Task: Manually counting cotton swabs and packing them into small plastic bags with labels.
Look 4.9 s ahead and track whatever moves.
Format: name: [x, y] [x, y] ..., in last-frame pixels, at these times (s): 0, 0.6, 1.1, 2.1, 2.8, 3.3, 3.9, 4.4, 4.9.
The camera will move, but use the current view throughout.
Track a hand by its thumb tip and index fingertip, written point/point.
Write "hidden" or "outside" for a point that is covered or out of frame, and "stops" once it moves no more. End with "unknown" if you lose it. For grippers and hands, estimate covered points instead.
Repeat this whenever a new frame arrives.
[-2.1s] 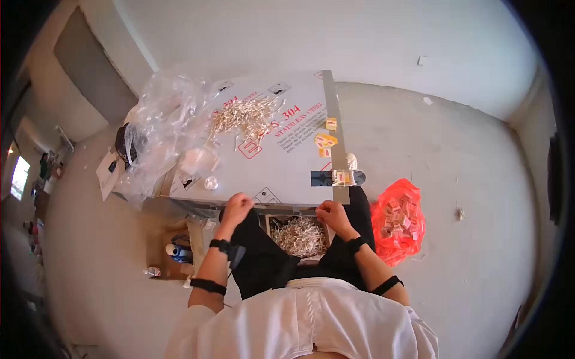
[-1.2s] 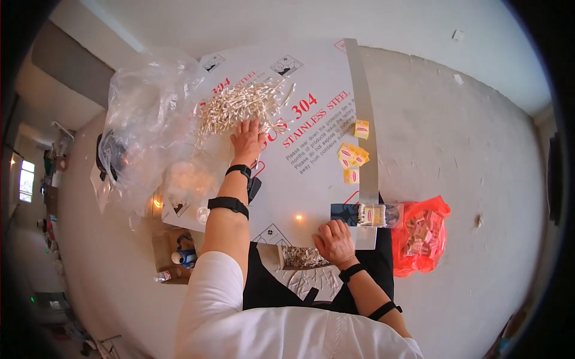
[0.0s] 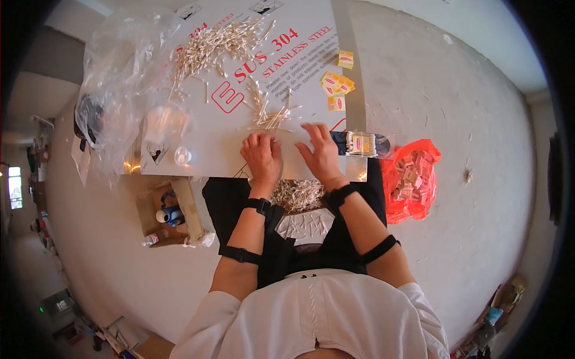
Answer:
bunch of cotton swabs: [272, 119] [278, 126] [283, 138] [289, 142] [300, 141] [301, 141] [299, 143] [305, 145] [299, 132]
left hand: [279, 145]/[271, 139] [265, 143]/[266, 137] [271, 135]/[273, 131] [288, 153]/[290, 138] [303, 151]/[290, 123] [303, 151]/[289, 124] [307, 155]/[290, 127] [315, 164]/[304, 130] [291, 134]/[273, 113]
right hand: [298, 146]/[303, 129] [299, 136]/[302, 132] [305, 149]/[305, 147] [293, 130]/[294, 125] [313, 143]/[314, 137] [320, 136]/[322, 132] [305, 132]/[307, 131] [327, 139]/[326, 132] [329, 127]/[328, 113]

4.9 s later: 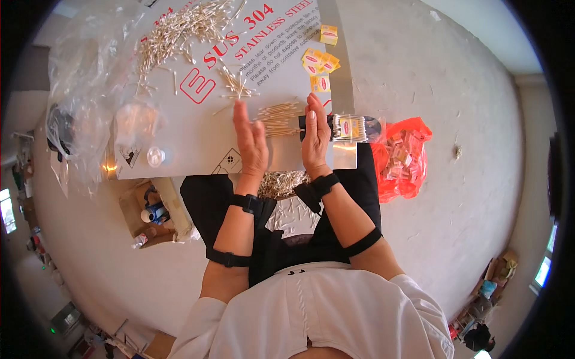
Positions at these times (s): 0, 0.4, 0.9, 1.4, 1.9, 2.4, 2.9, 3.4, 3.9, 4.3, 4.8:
bunch of cotton swabs: [279, 119] [280, 118] [279, 117] [288, 128] [281, 124] [278, 123] [282, 124] stops
left hand: [271, 123]/[248, 101] [264, 109]/[255, 90] [299, 162]/[285, 124] [302, 147]/[281, 112] [267, 117]/[246, 95] [248, 111]/[247, 93] [291, 158]/[278, 123] [298, 144]/[277, 112] [266, 105]/[254, 87] [250, 146]/[239, 125] [291, 157]/[278, 127]
right hand: [312, 112]/[310, 96] [298, 104]/[295, 89] [325, 114]/[316, 102] [325, 115]/[315, 103] [308, 111]/[306, 95] [298, 105]/[297, 90] [330, 119]/[322, 106] [318, 127]/[314, 111] [298, 99]/[298, 84] [320, 136]/[318, 125] [305, 143]/[306, 137]

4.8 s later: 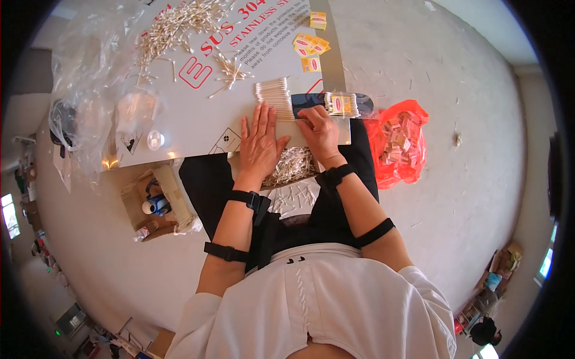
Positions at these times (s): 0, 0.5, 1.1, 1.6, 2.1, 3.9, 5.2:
right hand: [300, 122]/[300, 116] [296, 119]/[296, 118] [294, 117]/[295, 115] [295, 112]/[295, 108] [294, 110]/[293, 108] [295, 119]/[294, 108] [289, 106]/[289, 106]

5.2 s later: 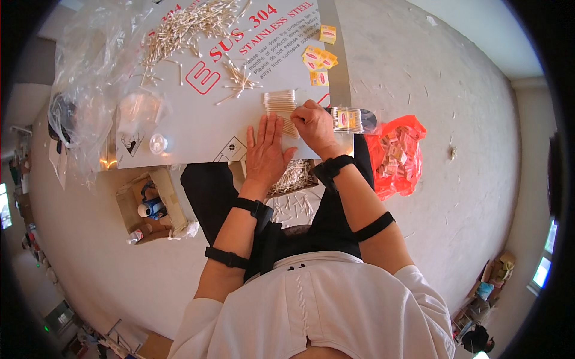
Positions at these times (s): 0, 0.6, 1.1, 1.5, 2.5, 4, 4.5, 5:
bunch of cotton swabs: [283, 113] [284, 116] [285, 114] [286, 115] [285, 115] [290, 123] stops
left hand: [293, 148]/[279, 117] [294, 149]/[280, 118] [297, 149]/[281, 119] [299, 153]/[284, 118] [273, 120]/[260, 99] unknown
right hand: [294, 117]/[294, 118] [298, 123]/[299, 113] [301, 132]/[303, 117] [306, 140]/[306, 122] [305, 112]/[304, 99] [305, 134]/[304, 130] [304, 134]/[304, 130] [303, 132]/[304, 122]

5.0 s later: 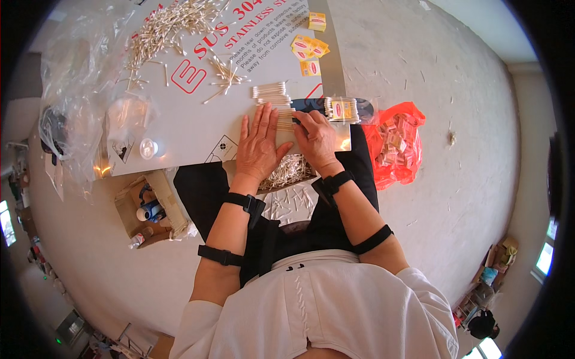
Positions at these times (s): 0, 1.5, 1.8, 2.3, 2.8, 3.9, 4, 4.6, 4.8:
bunch of cotton swabs: [282, 120] [281, 121] [284, 120] [282, 122] [292, 117] [295, 116] [298, 115] [301, 112] [305, 113]
right hand: [296, 126]/[296, 114] [286, 107]/[289, 108] [306, 101]/[302, 91] [306, 107]/[303, 93] [311, 103]/[308, 90] [324, 99]/[317, 86] [322, 100]/[316, 86] [322, 118]/[323, 91] [318, 127]/[314, 98]

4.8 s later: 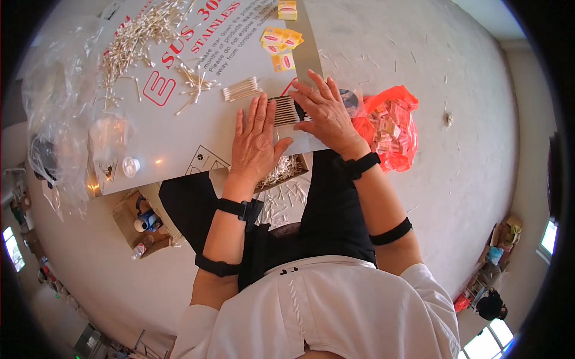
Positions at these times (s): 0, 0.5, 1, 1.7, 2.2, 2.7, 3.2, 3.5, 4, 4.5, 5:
bunch of cotton swabs: [282, 111] [285, 110] [300, 108] [304, 106] [321, 104] stops
small bunch of cotton swabs: [242, 89] [242, 89] [242, 89] [242, 89] [242, 89] [247, 90] [246, 113] stops
left hand: [287, 138]/[272, 101] [291, 138]/[273, 101] [310, 132]/[294, 96] [302, 102]/[285, 78] [302, 95]/[290, 74] [256, 113]/[244, 84] [203, 113]/[189, 95] [208, 111]/[205, 106] [204, 96]/[196, 94] [233, 103]/[230, 100] [227, 106]/[226, 103]
right hand: [299, 124]/[292, 93] [310, 125]/[323, 83] [311, 131]/[321, 90] [339, 89]/[339, 85] [343, 90]/[342, 87] [293, 109]/[291, 95] [268, 121]/[260, 104] stops

